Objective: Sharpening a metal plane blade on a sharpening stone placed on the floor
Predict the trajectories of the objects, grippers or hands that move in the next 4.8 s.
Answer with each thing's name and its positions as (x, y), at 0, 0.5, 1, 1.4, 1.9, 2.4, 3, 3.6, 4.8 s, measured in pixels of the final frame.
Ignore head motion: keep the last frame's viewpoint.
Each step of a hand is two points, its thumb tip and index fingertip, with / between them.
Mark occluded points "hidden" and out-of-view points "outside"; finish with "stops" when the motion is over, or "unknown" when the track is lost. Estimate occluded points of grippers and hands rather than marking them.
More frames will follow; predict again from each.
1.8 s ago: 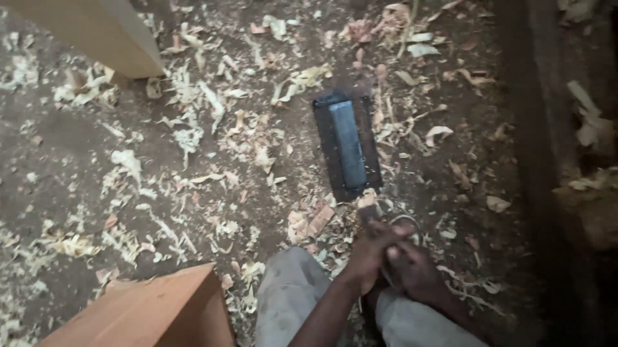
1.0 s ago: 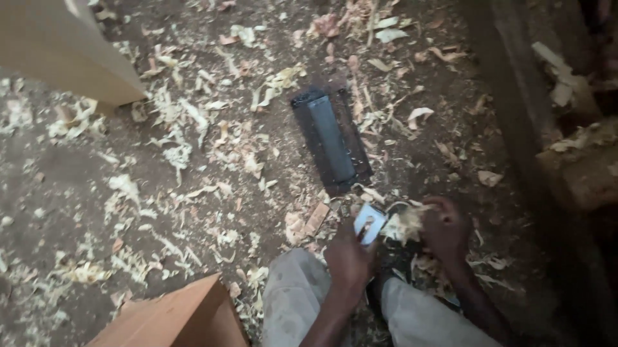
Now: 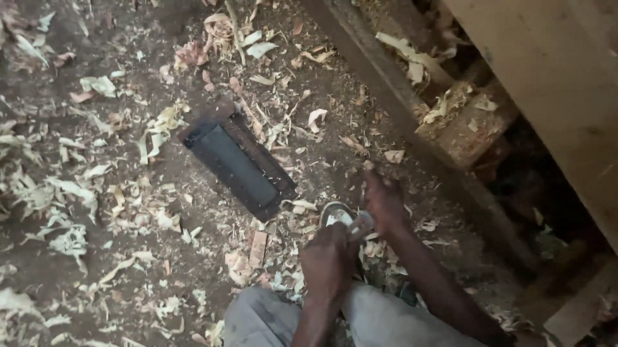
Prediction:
metal plane blade: (357, 229) (354, 228) (345, 234) (334, 232) (340, 231) (333, 228) (324, 235) (314, 242) (203, 158)
wad of pale wood shavings: hidden hidden hidden (398, 195) (398, 201) (388, 208) (342, 214) hidden hidden
left hand: (353, 243)/(343, 241) (357, 242)/(341, 235) (342, 240)/(329, 252) (342, 243)/(324, 250) (342, 243)/(323, 225) (334, 237)/(339, 201) (355, 250)/(361, 246) (311, 219)/(332, 219) (237, 196)/(199, 151)
right hand: (372, 166)/(366, 186) (398, 154)/(386, 181) (386, 142)/(377, 172) (374, 177)/(372, 202) (372, 193)/(359, 187) (373, 204)/(363, 199) (318, 202)/(317, 198) (376, 178)/(381, 182) (214, 166)/(205, 150)

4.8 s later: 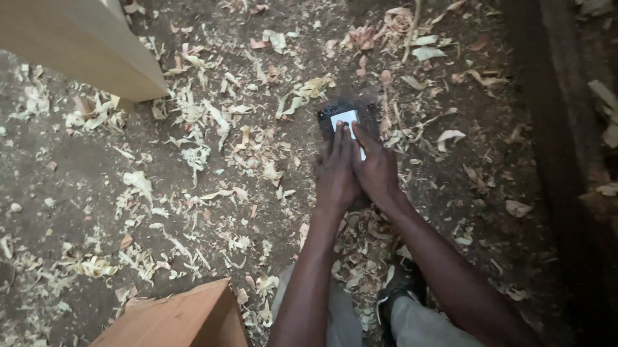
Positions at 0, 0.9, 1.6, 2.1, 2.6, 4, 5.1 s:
metal plane blade: (348, 133) (357, 173) (347, 126) (358, 158) (363, 178) (365, 159) (358, 147)
left hand: (361, 179)/(350, 126) (362, 215)/(363, 175) (357, 170)/(355, 149) (367, 215)/(363, 162) (373, 219)/(361, 180) (370, 213)/(366, 196) (365, 199)/(359, 153)
right hand: (352, 144)/(349, 127) (370, 205)/(366, 179) (364, 186)/(358, 162) (364, 166)/(364, 164) (374, 205)/(369, 178) (369, 162)/(364, 177) (361, 156)/(364, 149)

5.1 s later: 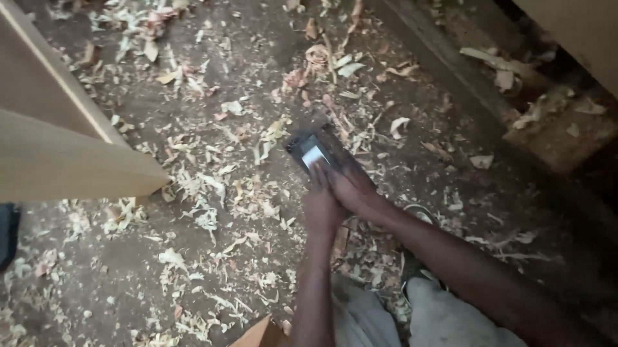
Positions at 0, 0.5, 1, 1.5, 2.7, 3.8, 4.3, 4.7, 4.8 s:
metal plane blade: (317, 164) (311, 148) (311, 159) (334, 172) (328, 164) (349, 195) (358, 207) (356, 208) (355, 203)
left hand: (344, 202)/(323, 167) (344, 196)/(320, 152) (329, 175)/(344, 189) (358, 216)/(336, 176) (350, 197)/(327, 169) (367, 221)/(346, 194) (375, 236)/(354, 213) (379, 245)/(359, 211) (378, 240)/(357, 208)
right hand: (317, 171)/(321, 164) (317, 167)/(332, 170) (307, 155)/(316, 145) (333, 175)/(341, 191) (337, 178)/(340, 178) (363, 205)/(350, 193) (368, 220)/(362, 216) (389, 217)/(362, 209) (370, 225)/(361, 203)

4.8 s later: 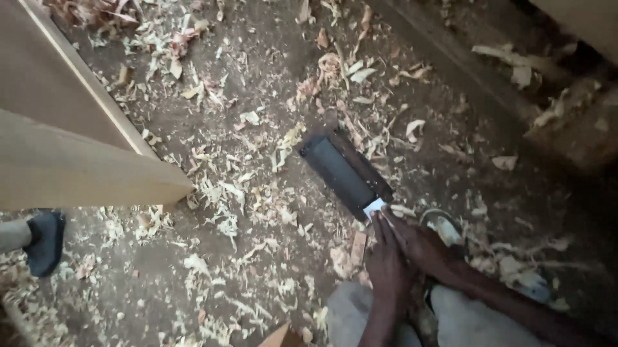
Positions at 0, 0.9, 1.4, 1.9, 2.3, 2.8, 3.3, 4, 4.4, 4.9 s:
metal plane blade: (378, 212) (364, 197) (338, 170) (323, 160) (361, 194) (373, 217) (329, 167) (371, 211) (326, 160) (375, 216)
left hand: (402, 250)/(379, 217) (386, 236)/(377, 226) (368, 212)/(353, 189) (344, 194)/(324, 159) (376, 223)/(361, 194) (394, 247)/(375, 216) (347, 201)/(331, 168) (391, 243)/(368, 214) (344, 185)/(330, 161) (408, 251)/(373, 222)
right hand: (393, 235)/(384, 212) (369, 206)/(375, 207) (335, 182)/(337, 182) (327, 164)/(332, 153) (375, 209)/(367, 199) (390, 231)/(378, 211) (354, 188)/(341, 164) (394, 226)/(377, 204) (328, 172)/(328, 163) (395, 229)/(383, 212)

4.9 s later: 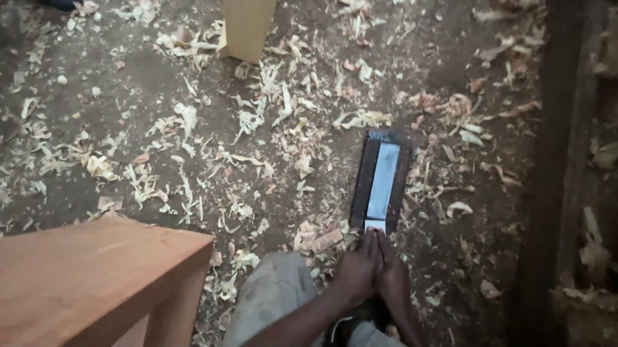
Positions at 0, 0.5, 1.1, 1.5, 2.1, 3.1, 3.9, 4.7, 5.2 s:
metal plane blade: (375, 231) (393, 209) (378, 196) (397, 166) (397, 256) (406, 192) (423, 234) (419, 290) (407, 314)
small bunch of wood shavings: hidden hidden hidden hidden hidden hidden hidden (407, 321) (441, 313)
left hand: (376, 277)/(376, 234) (379, 259)/(396, 220) (371, 229)/(380, 212) (386, 201)/(393, 188) (381, 287)/(393, 256) (405, 246)/(409, 211) (418, 277)/(412, 255) (417, 306)/(415, 282) (405, 337)/(411, 315)
right hand: (377, 254)/(380, 234) (391, 234)/(401, 211) (381, 220)/(382, 200) (393, 190)/(395, 170) (396, 272)/(407, 254) (405, 202)/(394, 191) (425, 244)/(423, 229) (401, 340)/(398, 322) (448, 323)/(447, 317)

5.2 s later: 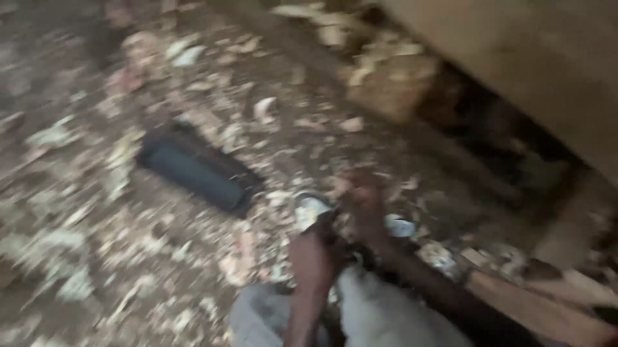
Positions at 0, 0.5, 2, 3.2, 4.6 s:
metal plane blade: (326, 225) (338, 247) (326, 240) hidden (221, 245)
small bunch of wood shavings: (343, 188) (343, 171) (371, 153) (322, 154) hidden
left hand: (342, 240)/(330, 220) (332, 240)/(327, 242) (341, 235)/(332, 238) (319, 246)/(330, 243) (223, 244)/(251, 223)
right hand: (352, 189)/(350, 182) (339, 195)/(343, 203) (317, 177)/(342, 201) (263, 208)/(281, 213) (210, 217)/(209, 190)

